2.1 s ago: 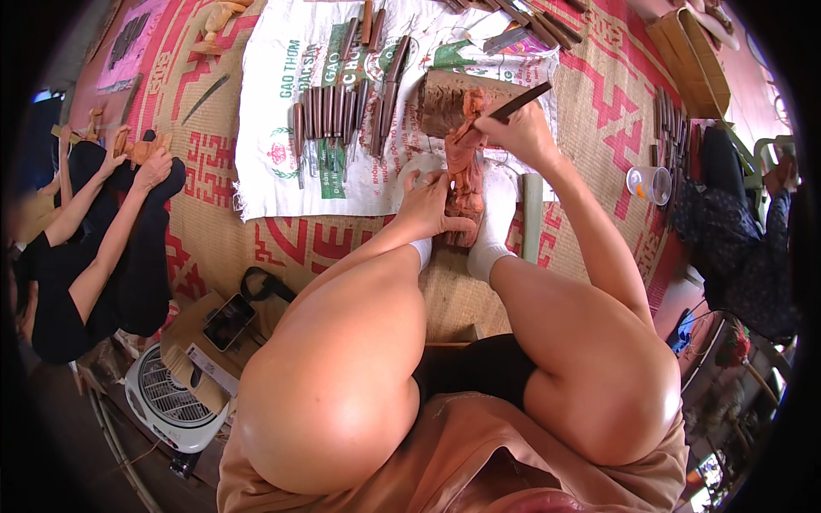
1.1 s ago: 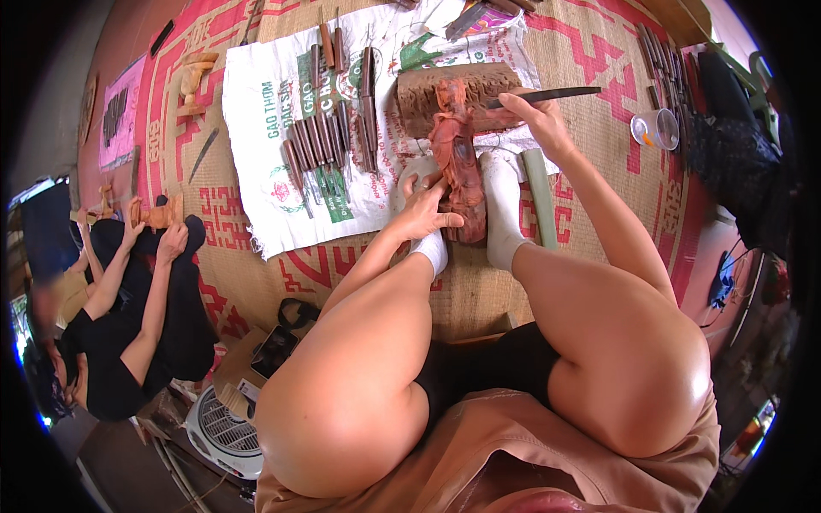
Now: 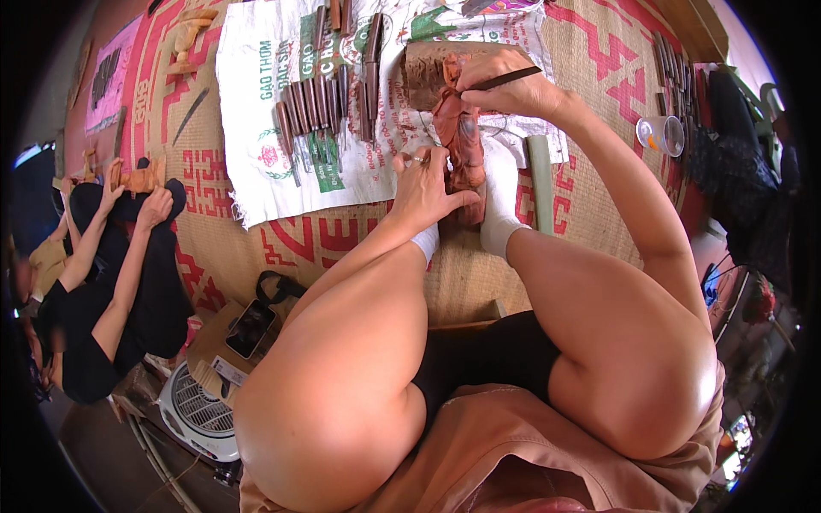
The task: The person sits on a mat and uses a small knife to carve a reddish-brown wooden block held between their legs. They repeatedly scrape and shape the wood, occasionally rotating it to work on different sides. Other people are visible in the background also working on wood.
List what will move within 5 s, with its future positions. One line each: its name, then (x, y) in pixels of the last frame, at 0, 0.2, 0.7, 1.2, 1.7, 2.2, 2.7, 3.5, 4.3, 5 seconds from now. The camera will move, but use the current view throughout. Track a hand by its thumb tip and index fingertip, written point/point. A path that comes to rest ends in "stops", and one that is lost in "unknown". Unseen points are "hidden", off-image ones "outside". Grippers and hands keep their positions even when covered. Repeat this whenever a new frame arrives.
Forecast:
dark flat carving knife: (498, 81) (485, 71) (474, 59) (470, 55) (462, 54) (470, 51) (454, 48) (457, 58) (469, 50) (467, 81)
right hand: (471, 94)/(470, 86) (464, 92)/(465, 84) (462, 87)/(465, 79) (456, 88)/(461, 80) (452, 88)/(460, 83) (452, 86)/(462, 83) (449, 86)/(455, 76) (447, 89)/(456, 79) (453, 86)/(458, 81) (453, 98)/(463, 89)

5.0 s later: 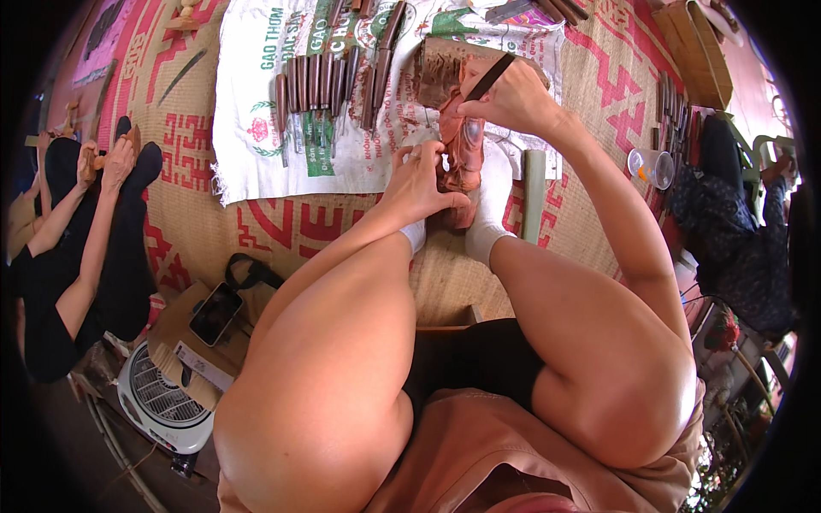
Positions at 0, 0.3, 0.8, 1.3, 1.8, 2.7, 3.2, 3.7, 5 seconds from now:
dark flat carving knife: (484, 85) (486, 85) (491, 55) (491, 60) (497, 81) (502, 58) (474, 74) (466, 69) (477, 86)
left hand: (465, 205)/(437, 146) (465, 204)/(436, 146) (464, 203)/(437, 146) (465, 204)/(437, 147) (463, 203)/(435, 146) (464, 205)/(435, 145) (451, 199)/(431, 145) (442, 197)/(421, 146) (456, 191)/(432, 148)

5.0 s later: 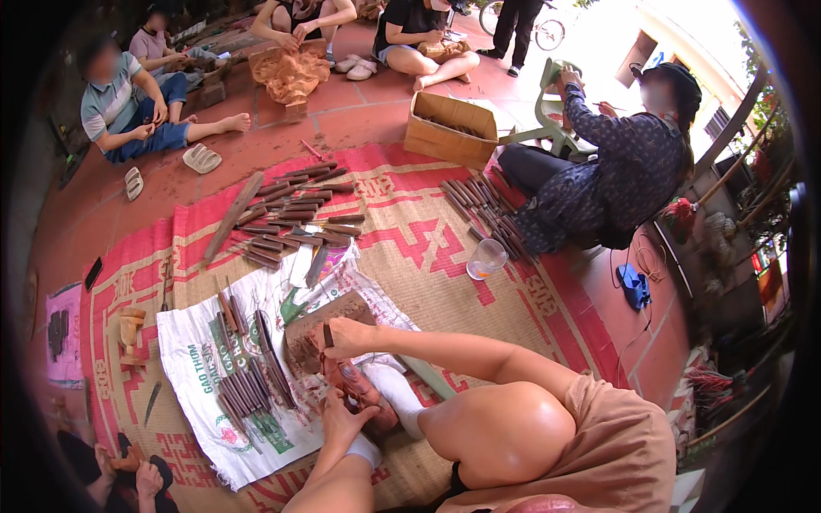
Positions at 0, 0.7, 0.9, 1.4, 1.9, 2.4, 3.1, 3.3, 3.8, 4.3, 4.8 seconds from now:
dark flat carving knife: (328, 341) (351, 323) (367, 321) (372, 319) (375, 327) (361, 333) (360, 334) (370, 328) (383, 327) (367, 337) (369, 335)
left hand: (373, 409)/(340, 394) (343, 393)/(315, 367) (352, 390)/(323, 365) (354, 386)/(326, 358) (353, 383)/(326, 354) (343, 389)/(317, 358) (347, 387)/(320, 359) (347, 387)/(311, 366) (354, 386)/(329, 381) (372, 395)/(333, 383) (373, 395)/(333, 383)
right hand: (327, 353)/(328, 348) (326, 344)/(331, 349) (341, 337)/(347, 345) (351, 335)/(355, 329) (352, 341)/(358, 338) (340, 345)/(349, 346) (345, 347)/(349, 343) (348, 341)/(345, 337) (365, 346)/(371, 348) (344, 347)/(343, 346) (346, 342)/(344, 348)

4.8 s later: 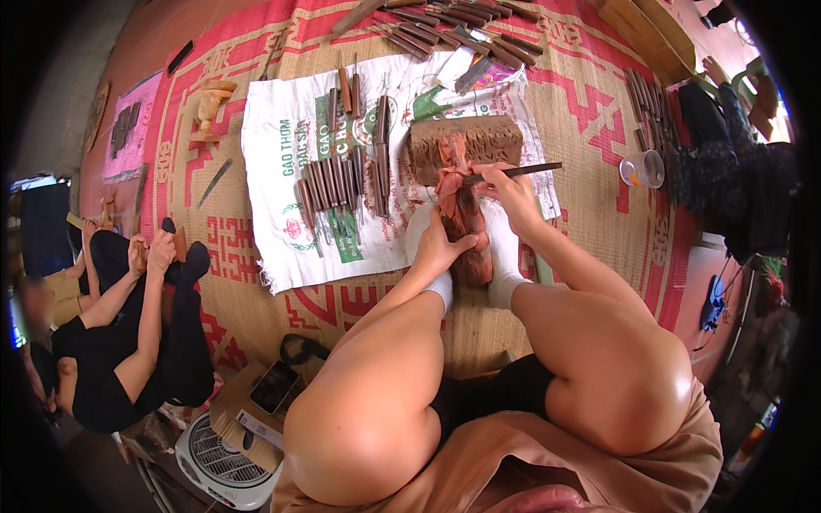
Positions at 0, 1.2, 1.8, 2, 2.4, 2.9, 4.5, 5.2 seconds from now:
dark flat carving knife: (513, 172) (490, 162) (473, 139) (475, 142) (466, 136) (455, 139) (452, 135) (443, 139)
right hand: (485, 168)/(477, 172) (475, 172)/(476, 167) (465, 167)/(468, 159) (463, 172)/(464, 163) (462, 167)/(467, 160) (455, 166)/(457, 159) (455, 164)/(461, 153) (452, 167)/(446, 156)

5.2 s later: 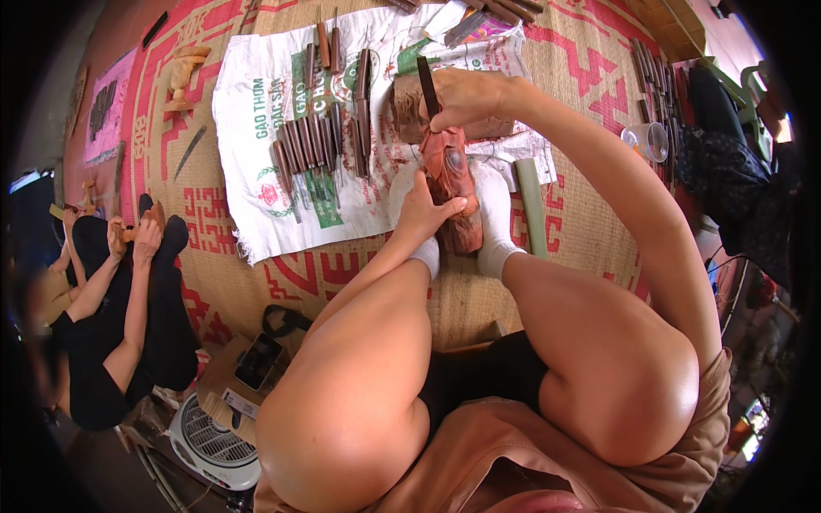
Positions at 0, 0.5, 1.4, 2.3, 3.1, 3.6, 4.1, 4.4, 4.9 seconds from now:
dark flat carving knife: (430, 95) (431, 91) (452, 85) (543, 147) (478, 164) (492, 175) (489, 163) (490, 165) (488, 159)
left hand: (467, 203)/(429, 176) (468, 203)/(429, 176) (467, 201)/(432, 168) (438, 191)/(416, 169) (498, 215)/(474, 151) (502, 225)/(483, 163) (501, 219)/(480, 157) (502, 221)/(481, 163) (481, 209)/(478, 160)
right hand: (439, 125)/(433, 113) (437, 122)/(431, 112) (446, 126)/(450, 118) (511, 144)/(509, 146) (454, 155)/(460, 148) (465, 163)/(474, 158) (463, 152)/(470, 147) (464, 159)/(474, 155) (462, 148)/(469, 144)

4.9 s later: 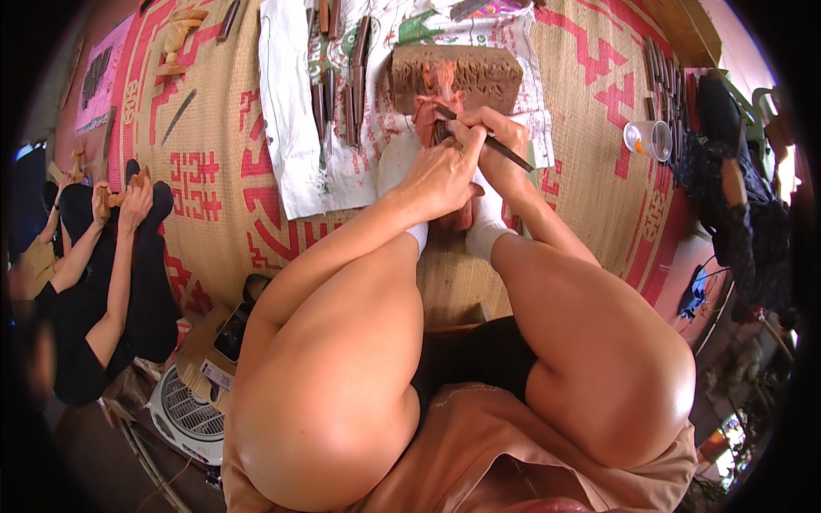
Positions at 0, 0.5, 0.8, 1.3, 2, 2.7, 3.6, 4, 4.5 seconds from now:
dark flat carving knife: (485, 139) (486, 139) (484, 138) (487, 143) (484, 154) (457, 150) (472, 160) (440, 156) (442, 143)
left hand: (474, 190)/(474, 139) (474, 190)/(477, 143) (472, 187)/(474, 137) (468, 184)/(474, 131) (459, 192)/(465, 142) (458, 188)/(450, 132) (470, 185)/(458, 138) (440, 188)/(440, 177) (461, 186)/(461, 169)
right hand: (458, 126)/(466, 122) (461, 128)/(469, 128) (460, 129)/(468, 129) (461, 127)/(469, 127) (454, 143)/(461, 140) (441, 141)/(452, 140) (459, 150)/(468, 143) (449, 159)/(441, 142) (460, 161)/(452, 133)

